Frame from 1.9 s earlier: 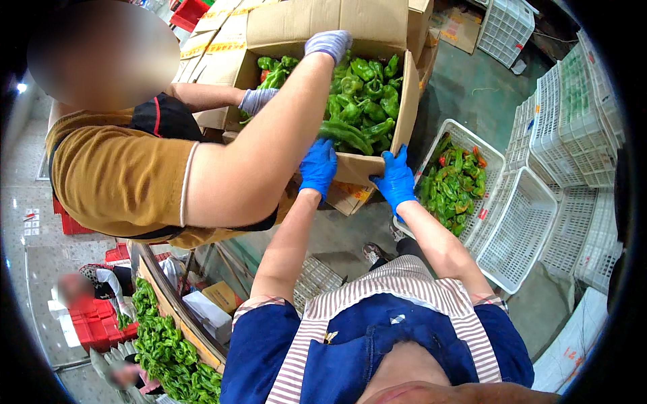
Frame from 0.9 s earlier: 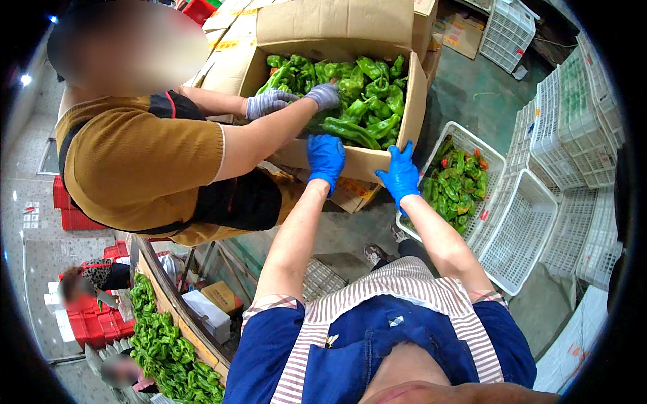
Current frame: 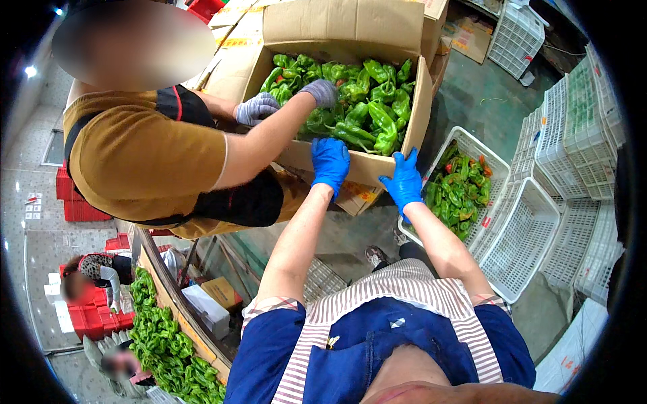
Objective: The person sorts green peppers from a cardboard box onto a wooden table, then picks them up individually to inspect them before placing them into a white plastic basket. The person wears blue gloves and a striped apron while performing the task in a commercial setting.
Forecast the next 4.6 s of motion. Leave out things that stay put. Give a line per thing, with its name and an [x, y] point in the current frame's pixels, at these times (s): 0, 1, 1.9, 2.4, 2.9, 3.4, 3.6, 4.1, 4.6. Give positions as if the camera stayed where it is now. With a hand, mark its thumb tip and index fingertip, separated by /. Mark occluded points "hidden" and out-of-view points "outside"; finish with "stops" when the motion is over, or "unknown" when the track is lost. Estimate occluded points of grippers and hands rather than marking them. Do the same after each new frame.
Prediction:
cardboard box of peppers: [342, 101] [339, 103] [341, 103] [343, 103] [335, 99] [344, 100] [341, 97] [355, 98] [351, 100]

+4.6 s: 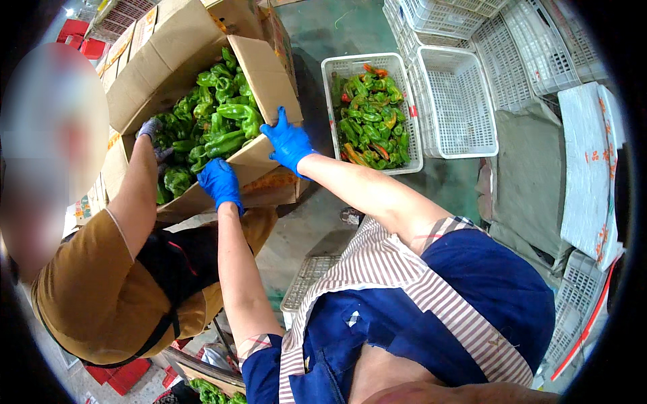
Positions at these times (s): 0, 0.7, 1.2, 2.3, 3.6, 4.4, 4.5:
cardboard box of peppers: [202, 119] [192, 128] [197, 130] [188, 129] [199, 125] [202, 139] [202, 142]
left hand: [222, 159]/[223, 167] [229, 154]/[229, 160] [227, 155]/[226, 160] [229, 154]/[229, 159] [287, 113]/[276, 120] [274, 178]/[268, 180] [277, 187]/[271, 188]
right hand: [276, 152]/[266, 129] [277, 150]/[269, 122] [278, 149]/[271, 126] [279, 145]/[274, 120] [293, 147]/[287, 122] [414, 147]/[417, 150] [418, 149]/[420, 153]

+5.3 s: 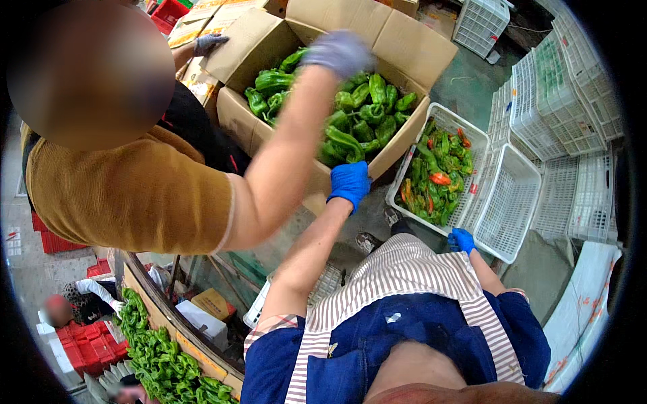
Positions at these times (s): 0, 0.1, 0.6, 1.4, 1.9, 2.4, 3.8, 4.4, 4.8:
cardboard box of peppers: [329, 111] [332, 111] [331, 107] [338, 136] [325, 127] [309, 153] outside outside outside
left hand: [372, 179]/[361, 173] [372, 179]/[362, 174] [368, 191]/[358, 191] [384, 199]/[381, 196] [382, 200]/[372, 202] [369, 240]/[355, 238] outside outside outside
right hand: [452, 229]/[450, 233] [451, 237]/[449, 243] [434, 181]/[428, 186] [425, 136]/[415, 141] [417, 140]/[410, 148] [360, 164]/[353, 175] outside unknown

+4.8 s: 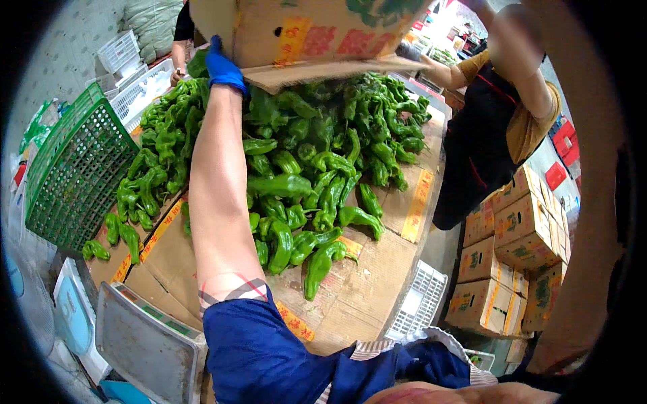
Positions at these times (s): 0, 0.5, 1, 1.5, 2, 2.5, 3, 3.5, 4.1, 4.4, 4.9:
cardboard box of peppers: [313, 30] [290, 15] [276, 14] [271, 27] [316, 3] [574, 164] [567, 282] [567, 223] [551, 105] [551, 105] hidden
green pepper with orange shoulder: hidden hidden hidden hidden [292, 110] [292, 110] [292, 110] [282, 208] [365, 249] [391, 264] [400, 257]
long orange-striped green pepper: hidden hidden hidden hidden [250, 89] [250, 89] [250, 89] [250, 89] [250, 89] [250, 89] [273, 82]
left hand: [212, 34]/[223, 27] [200, 31]/[213, 25] [186, 28]/[201, 19] [182, 11]/outside outside [573, 142]/[548, 77] [540, 304]/[559, 294] [281, 202]/[285, 191] [345, 222]/[352, 197] [296, 140]/[299, 121] [277, 102]/[258, 95]

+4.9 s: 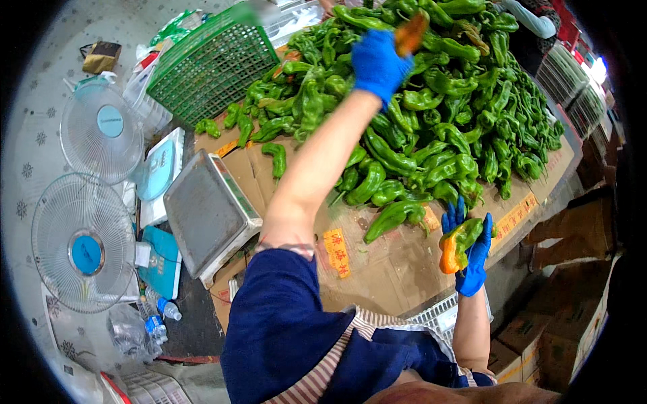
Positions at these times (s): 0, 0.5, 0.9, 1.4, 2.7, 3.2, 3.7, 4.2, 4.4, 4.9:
green pepper with orange shoulder: [460, 245] [419, 232] [403, 222] [409, 226] [409, 241] [484, 315] outside hidden hidden hidden
long orange-striped green pepper: [408, 36] [414, 209] [401, 206] [405, 206] [384, 216] [468, 261] outside hidden hidden hidden
pale green pepper: hidden hidden [277, 106] [277, 106] [279, 102] [514, 278] hidden hidden hidden hidden
left hand: [409, 54]/[393, 43] [285, 101]/[285, 99] [315, 109]/[306, 101] [309, 112]/[308, 109] [256, 95]/[251, 96] [495, 245]/[502, 246] outside [465, 303]/[473, 297] [391, 169]/[396, 164] [290, 87]/[270, 68]
right hand: [491, 215]/[470, 207] [454, 201]/[423, 183] [437, 193]/[405, 182] [441, 193]/[408, 182] [427, 206]/[396, 200] [498, 278]/[486, 268] outside [418, 388]/[411, 382] [462, 345]/[461, 339] [485, 284]/[491, 278]

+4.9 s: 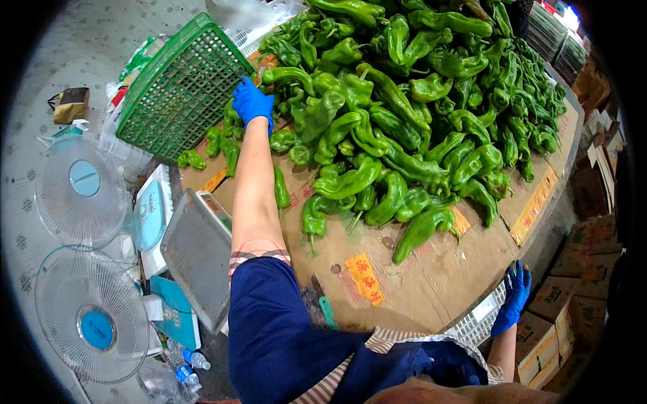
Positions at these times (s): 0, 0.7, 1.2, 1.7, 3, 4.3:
curved red-green pepper: [263, 67] [209, 96] [518, 216] [530, 249] [543, 181] [543, 171]
brownish green pepper: [475, 8] [475, 8] [475, 8] [474, 11] outside [516, 155]
left hand: [270, 95]/[243, 78] [217, 111]/[202, 109] [476, 227]/[492, 187] [483, 14]/[476, 10] outside [442, 19]/[426, 7]
right hand: [520, 273]/[524, 264] [543, 253]/[537, 239] [521, 256]/[499, 235] [527, 245]/[513, 229] [539, 170]/[525, 161] [558, 167]/[526, 144]

